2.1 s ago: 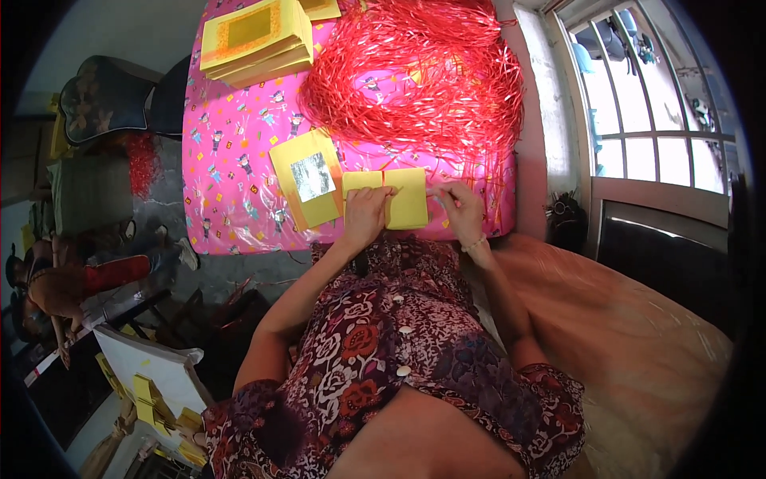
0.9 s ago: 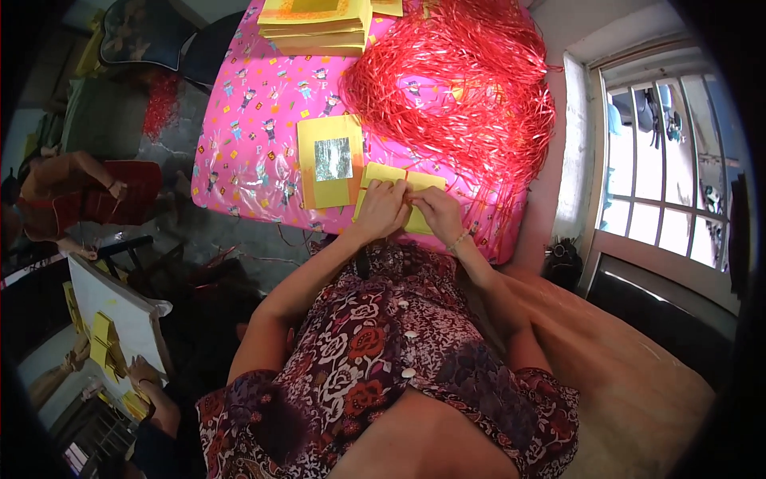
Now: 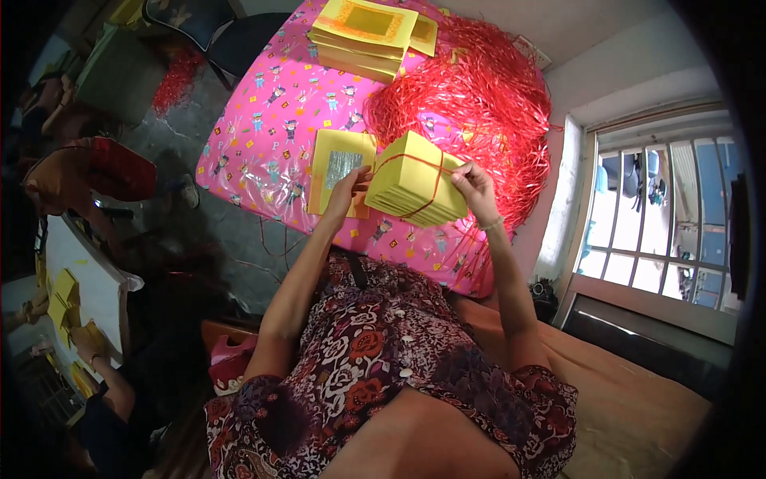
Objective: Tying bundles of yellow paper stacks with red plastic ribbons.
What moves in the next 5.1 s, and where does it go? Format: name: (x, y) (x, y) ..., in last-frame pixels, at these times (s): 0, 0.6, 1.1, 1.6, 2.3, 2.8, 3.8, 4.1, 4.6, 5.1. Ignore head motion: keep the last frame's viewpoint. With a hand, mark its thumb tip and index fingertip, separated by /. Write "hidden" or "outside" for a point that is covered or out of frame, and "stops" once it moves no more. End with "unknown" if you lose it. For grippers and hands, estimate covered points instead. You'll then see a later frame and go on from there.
stack of plain yellow paper: (416, 180) (363, 182) (354, 190) stops
red plastic ribbon: (439, 169) (370, 170) (355, 177) (356, 178) (363, 181) (357, 179) (357, 181) (354, 183) (356, 182) (353, 190)
left hand: (354, 170)/(367, 166) (315, 185)/(317, 185) (355, 188)/(353, 178) (356, 182)/(355, 180) (369, 191)/(363, 187) (358, 186)/(357, 186) (353, 197)/(357, 191) (349, 194)/(354, 190) (354, 195)/(358, 191) (351, 180)/(354, 166)
right hand: (454, 176)/(455, 177) (380, 169)/(382, 168) (363, 183)/(366, 181) (374, 188)/(378, 183) (368, 185)/(369, 182) (356, 187)/(368, 183) (367, 191)/(364, 184) (364, 192)/(358, 186) (367, 191)/(366, 185) (377, 185)/(385, 176)

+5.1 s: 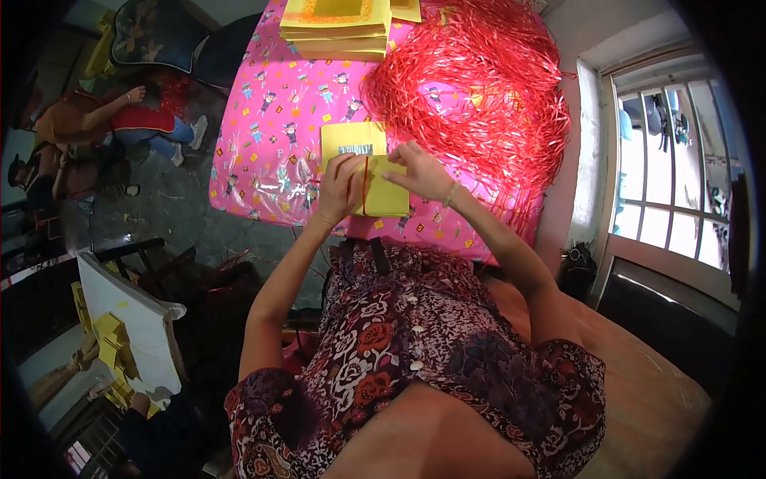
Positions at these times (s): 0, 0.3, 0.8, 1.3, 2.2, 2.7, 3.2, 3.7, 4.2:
stack of plain yellow paper: (369, 186) (368, 184) (370, 183) (367, 191) (370, 181) (377, 182) (379, 185) (380, 185) (385, 183)
red plastic ribbon: (366, 182) (366, 182) (364, 175) (366, 192) (370, 181) (379, 180) (380, 179) (385, 180) (389, 178)
left hand: (361, 172)/(361, 158) (358, 171)/(362, 155) (354, 185)/(353, 166) (349, 198)/(347, 180) (358, 191)/(361, 174) (360, 191)/(334, 168) (358, 204)/(352, 197) (316, 211)/(325, 203) (335, 175)/(350, 187)
right hand: (390, 172)/(396, 161) (388, 192)/(396, 174) (373, 183)/(364, 178) (363, 185)/(350, 181) (363, 189)/(373, 195) (375, 189)/(382, 192) (378, 189)/(384, 194) (388, 192)/(395, 198) (392, 188)/(397, 195)

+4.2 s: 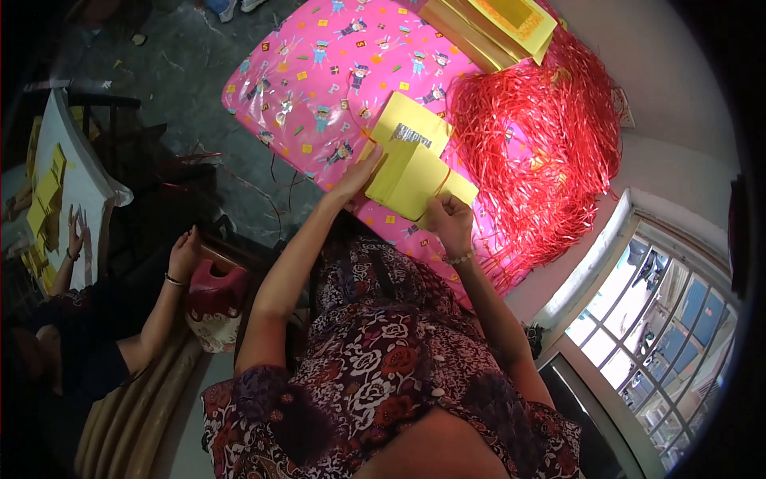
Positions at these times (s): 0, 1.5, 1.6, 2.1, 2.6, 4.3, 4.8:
stack of plain yellow paper: (420, 184) (414, 184) (413, 184) (401, 171) (392, 174) (402, 163) (420, 176)
red plastic ribbon: (439, 190) (468, 196) (474, 195) (553, 216) hidden hidden hidden
red plastic ribbon: hidden hidden hidden hidden hidden (632, 323) (609, 183)
left hand: (381, 149)/(378, 164) (387, 186)/(380, 153) (386, 186)/(379, 153) (378, 176)/(383, 166) (363, 179)/(368, 168) (374, 164)/(370, 135) (536, 244)/(550, 204)
right hand: (432, 199)/(432, 208) (467, 188)/(468, 192) (472, 187)/(473, 190) (600, 173)/(598, 167) (646, 98)/(657, 98) (698, 349)/(687, 351) unknown

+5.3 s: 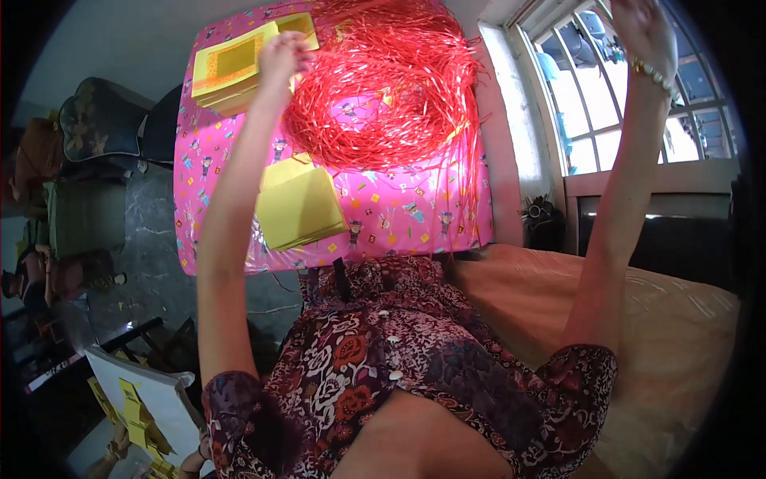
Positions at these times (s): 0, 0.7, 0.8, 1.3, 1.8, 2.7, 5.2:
stack of plain yellow paper: (299, 208) (299, 208) (299, 208) (299, 208) (299, 208) (299, 208) (349, 209)
red plastic ribbon: (314, 50) (209, 103) (181, 105) (185, 185) (195, 192) (320, 206) (366, 203)
left hand: (297, 39)/(308, 36) (175, 69)/(170, 46) (165, 78)/(159, 56) (184, 192)/(196, 177) (184, 221)/(191, 201) (327, 262)/(333, 251) (337, 237)/(338, 228)

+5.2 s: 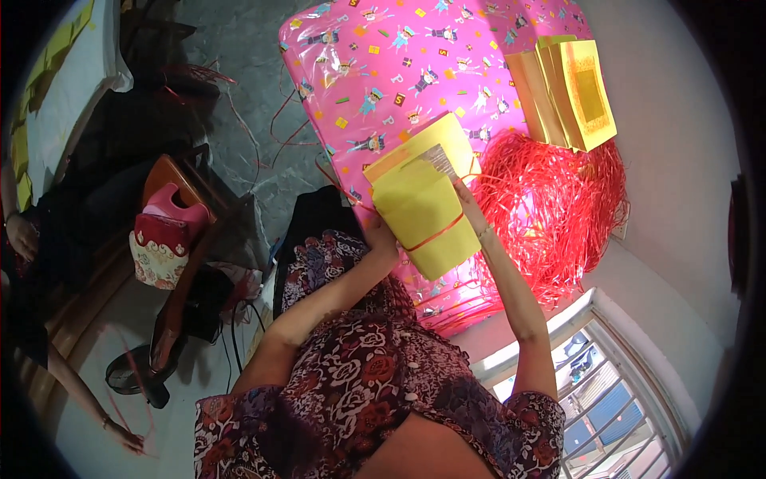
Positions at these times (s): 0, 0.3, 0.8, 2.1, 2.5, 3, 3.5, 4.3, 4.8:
stack of plain yellow paper: (427, 222) (425, 230) (421, 243) (387, 133) (387, 133) (379, 144) (386, 122) (396, 119) (396, 119)
red plastic ribbon: (436, 235) (434, 247) (428, 272) (399, 108) (406, 122) (388, 85) (399, 98) (400, 115) (396, 121)
left hand: (385, 208)/(393, 205) (384, 213)/(387, 207) (389, 220)/(388, 211) (362, 119)/(373, 113) (385, 123)/(391, 117) (389, 117)/(385, 119) (392, 97)/(395, 104) (386, 99)/(389, 104) (385, 100)/(388, 106)
right hand: (449, 184)/(439, 177) (451, 204)/(446, 195) (457, 218)/(452, 220) (421, 132)/(419, 133) (430, 129)/(433, 124) (392, 114)/(390, 100) (421, 93)/(416, 101) (438, 152)/(431, 156) (426, 163)/(418, 164)

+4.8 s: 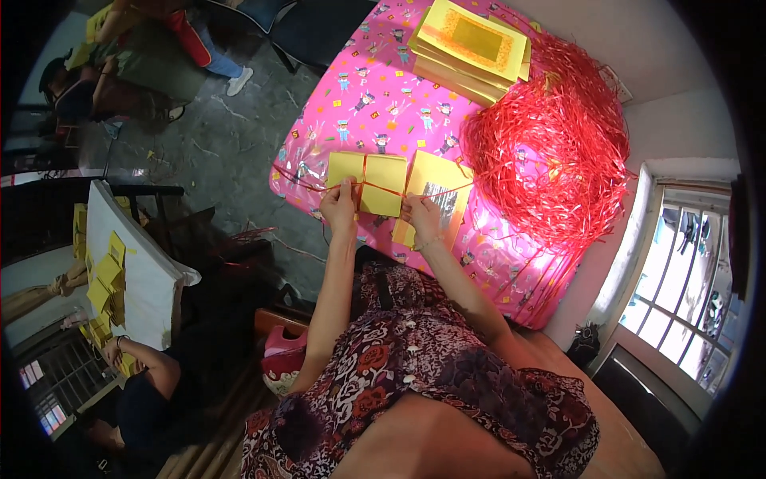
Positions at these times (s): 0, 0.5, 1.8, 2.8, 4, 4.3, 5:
stack of plain yellow paper: (366, 183) (366, 183) (368, 200) (363, 169) stops
red plastic ribbon: (364, 183) (364, 183) (365, 205) (363, 166) (377, 154) (385, 160) (394, 166)
left hand: (343, 178)/(350, 179) (308, 178)/(315, 180) (323, 179)/(331, 181) (310, 153)/(322, 155) (392, 169)/(389, 167) (392, 161)/(395, 164) (387, 163)/(395, 161)
right hand: (410, 192)/(406, 198) (419, 182)/(418, 188) (412, 189)/(412, 193) (418, 157)/(415, 163) (397, 162)/(396, 149) (406, 189)/(410, 186) (401, 163)/(399, 159)

